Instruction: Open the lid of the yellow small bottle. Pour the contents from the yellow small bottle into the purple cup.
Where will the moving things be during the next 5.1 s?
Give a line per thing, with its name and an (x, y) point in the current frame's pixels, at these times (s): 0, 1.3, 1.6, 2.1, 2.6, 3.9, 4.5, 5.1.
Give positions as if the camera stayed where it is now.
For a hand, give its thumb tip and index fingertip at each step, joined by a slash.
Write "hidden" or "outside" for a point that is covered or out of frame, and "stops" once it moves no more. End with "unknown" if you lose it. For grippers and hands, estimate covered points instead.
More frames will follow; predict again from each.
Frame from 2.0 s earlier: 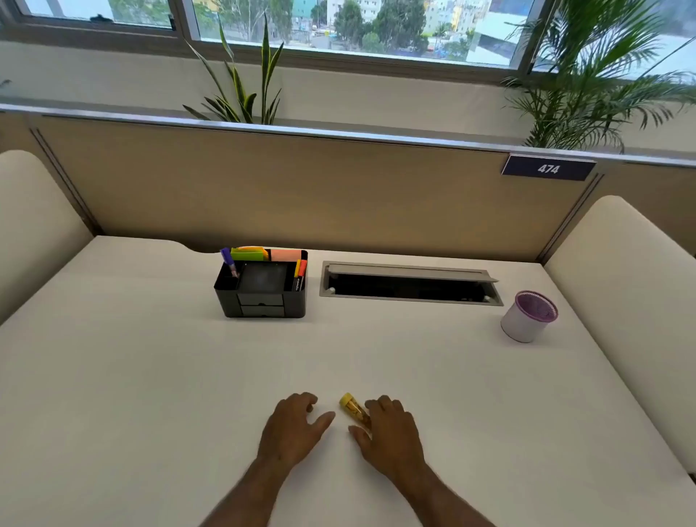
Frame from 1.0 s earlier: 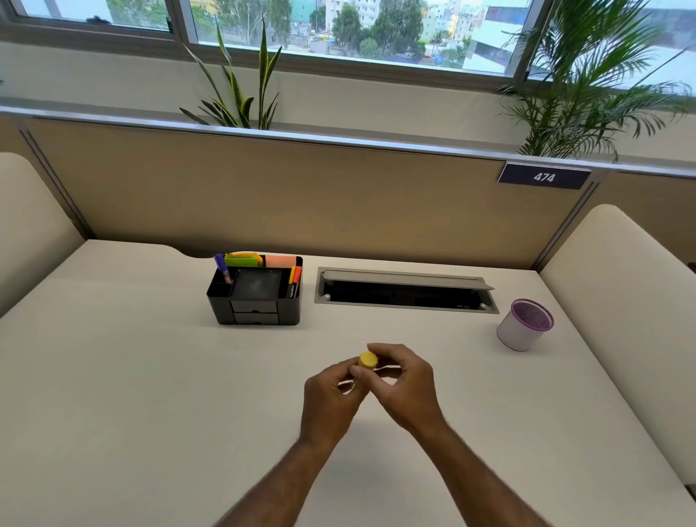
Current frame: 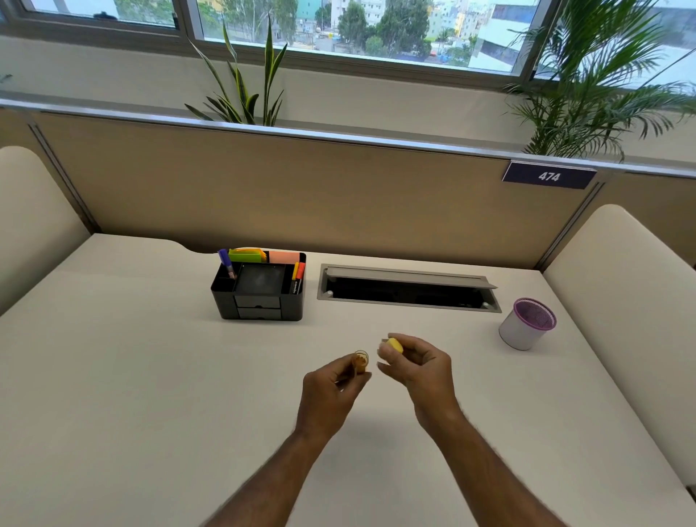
small yellow translucent bottle: (360, 363) (365, 377) (404, 360) (520, 329) (551, 310) (543, 304) (549, 301) (453, 315)
small yellow bottle cap: (395, 346) (370, 422) stops
left hand: (368, 375)/(363, 353) (375, 387)/(371, 371) (415, 374)/(409, 356) (451, 388)/(431, 343) (458, 390)/(441, 346) (457, 391)/(440, 347) (458, 390)/(440, 347) (455, 328)/(445, 306)
right hand: (383, 349)/(389, 337) (361, 398)/(369, 373) (401, 379)/(402, 361) (516, 337)/(525, 326) (554, 311)/(558, 303) (547, 303)/(584, 276) (550, 297)/(574, 288) (459, 317)/(440, 326)

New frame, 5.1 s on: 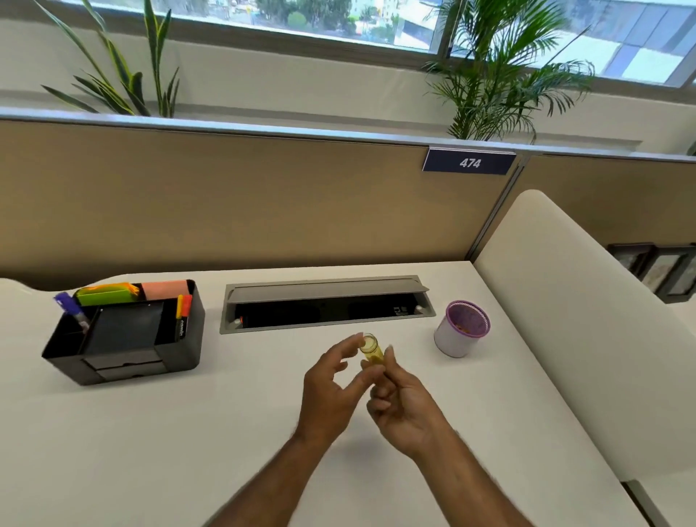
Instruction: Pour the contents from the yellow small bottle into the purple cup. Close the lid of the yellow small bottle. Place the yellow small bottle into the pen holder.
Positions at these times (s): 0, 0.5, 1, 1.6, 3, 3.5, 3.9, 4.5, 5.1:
small yellow translucent bottle: (372, 350) (266, 416) (227, 452) (234, 458) (219, 468) (207, 461) (149, 398) (44, 329) (57, 350)
small yellow bottle cap: (278, 512) (278, 512) (279, 479) (225, 453) (231, 463) (217, 454) (150, 391) (34, 317) (44, 344)
left hand: (373, 369)/(361, 339) (285, 427)/(275, 407) (250, 465)/(239, 445) (253, 468)/(244, 438) (255, 473)/(237, 448) (245, 466)/(224, 436) (156, 467)/(129, 427) (149, 462)/(131, 426) (151, 455)/(134, 413)
right hand: (379, 351)/(359, 363) (280, 493)/(291, 452) (272, 474)/(276, 447) (230, 450)/(247, 440) (231, 460)/(239, 431) (219, 452)/(226, 423) (155, 395)/(157, 366) (42, 323)/(58, 312) (39, 362)/(68, 344)

